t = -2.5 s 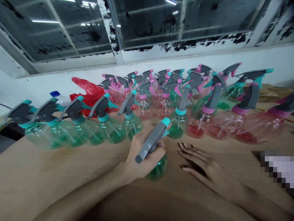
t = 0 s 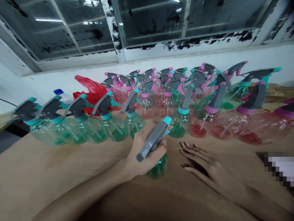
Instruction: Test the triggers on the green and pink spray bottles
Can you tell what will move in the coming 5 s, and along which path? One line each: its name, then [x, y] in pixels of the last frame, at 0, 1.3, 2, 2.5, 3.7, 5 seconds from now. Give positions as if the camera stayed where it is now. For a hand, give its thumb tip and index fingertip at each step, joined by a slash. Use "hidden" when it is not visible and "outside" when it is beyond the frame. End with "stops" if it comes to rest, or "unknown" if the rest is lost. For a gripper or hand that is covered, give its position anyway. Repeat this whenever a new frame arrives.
left hand: [164, 143]/[171, 133] [161, 143]/[168, 140] [162, 143]/[165, 141] [164, 143]/[169, 136] [162, 142]/[163, 140] [163, 141]/[169, 135]

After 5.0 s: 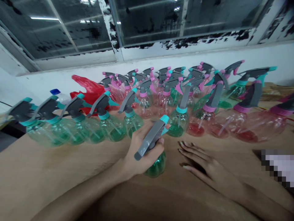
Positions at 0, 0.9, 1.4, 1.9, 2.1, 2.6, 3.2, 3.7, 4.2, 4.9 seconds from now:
green spray bottle with grey and teal trigger: [154, 154] [154, 155] [154, 154] [154, 155] [153, 154] [154, 151] [154, 126] [153, 120] [153, 119] [155, 116]
left hand: [161, 140]/[167, 134] [161, 142]/[165, 138] [165, 138]/[165, 137] [163, 138]/[164, 138] [164, 138]/[165, 138] [169, 138]/[163, 124] [132, 136]/[136, 112] [135, 137]/[140, 117] [134, 136]/[136, 115] [141, 143]/[144, 124]
right hand: [187, 168]/[179, 151] [187, 168]/[180, 151] [187, 168]/[179, 150] [186, 168]/[179, 150] [184, 168]/[178, 151] [145, 173]/[155, 139] [149, 136]/[158, 121] [151, 126]/[160, 107] [150, 128]/[159, 108] [184, 127]/[185, 121]

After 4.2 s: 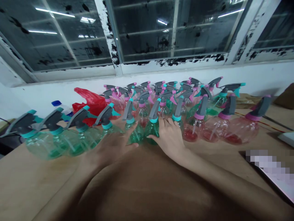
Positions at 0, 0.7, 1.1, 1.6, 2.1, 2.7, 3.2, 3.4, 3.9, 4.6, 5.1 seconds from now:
green spray bottle with grey and teal trigger: [176, 121] [176, 121] [177, 124] [194, 163] [191, 161] [187, 157] [187, 154] [187, 153] [188, 152] [190, 149] [185, 151]
left hand: [137, 143]/[138, 123] [144, 149]/[146, 132] [166, 182]/[169, 156] [200, 161]/[185, 129] unknown
right hand: [150, 135]/[158, 117] [181, 133]/[181, 128] [170, 127]/[179, 117] [171, 181]/[178, 152] [191, 190]/[185, 160] [199, 172]/[192, 159] [192, 172]/[186, 154] [193, 173]/[187, 154] stops

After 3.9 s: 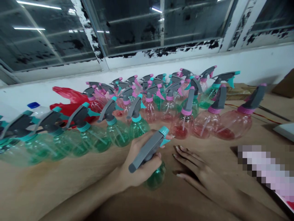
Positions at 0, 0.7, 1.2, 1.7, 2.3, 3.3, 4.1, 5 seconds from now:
green spray bottle with grey and teal trigger: [153, 166] [152, 164] [151, 163] stops
left hand: [158, 155]/[165, 151] [158, 155]/[167, 150] [159, 154]/[168, 145] [159, 152]/[170, 140] [159, 152]/[169, 143] [158, 150]/[167, 147] [159, 150]/[169, 139] [156, 154]/[164, 148]

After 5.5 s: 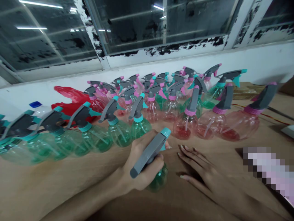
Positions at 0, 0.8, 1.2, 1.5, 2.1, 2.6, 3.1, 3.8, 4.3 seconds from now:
green spray bottle with grey and teal trigger: [154, 168] [154, 166] [154, 167] [154, 167] [154, 168] [153, 170] [154, 167] [155, 173] [163, 149]
left hand: [160, 155]/[171, 150] [164, 153]/[169, 144] [163, 153]/[171, 144] [161, 154]/[169, 145] [160, 159]/[174, 149] [161, 157]/[170, 152] [161, 151]/[167, 144] [170, 155]/[162, 137] [171, 157]/[159, 134]

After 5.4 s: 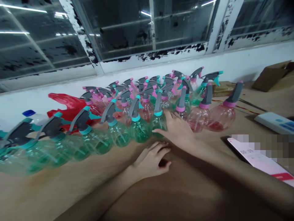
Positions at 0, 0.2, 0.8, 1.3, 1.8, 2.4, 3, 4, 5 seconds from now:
pink spray bottle with grey and pink trigger: [180, 114] [180, 114] [180, 114] [181, 117] [184, 126] [164, 155] [152, 159] [147, 160] [148, 160]
left hand: [170, 164]/[173, 150] [170, 164]/[174, 150] [169, 160]/[173, 149] [169, 159]/[173, 149] [166, 153]/[170, 151] [167, 154]/[163, 126] [155, 148]/[162, 132] [154, 151]/[164, 137] [153, 152]/[163, 139]
right hand: [155, 129]/[162, 111] [169, 128]/[170, 123] [178, 115]/[185, 103] [175, 116]/[183, 110] [176, 127]/[186, 120] [153, 179]/[158, 145] [155, 189]/[156, 146] [174, 167]/[165, 152] [176, 167]/[167, 152]

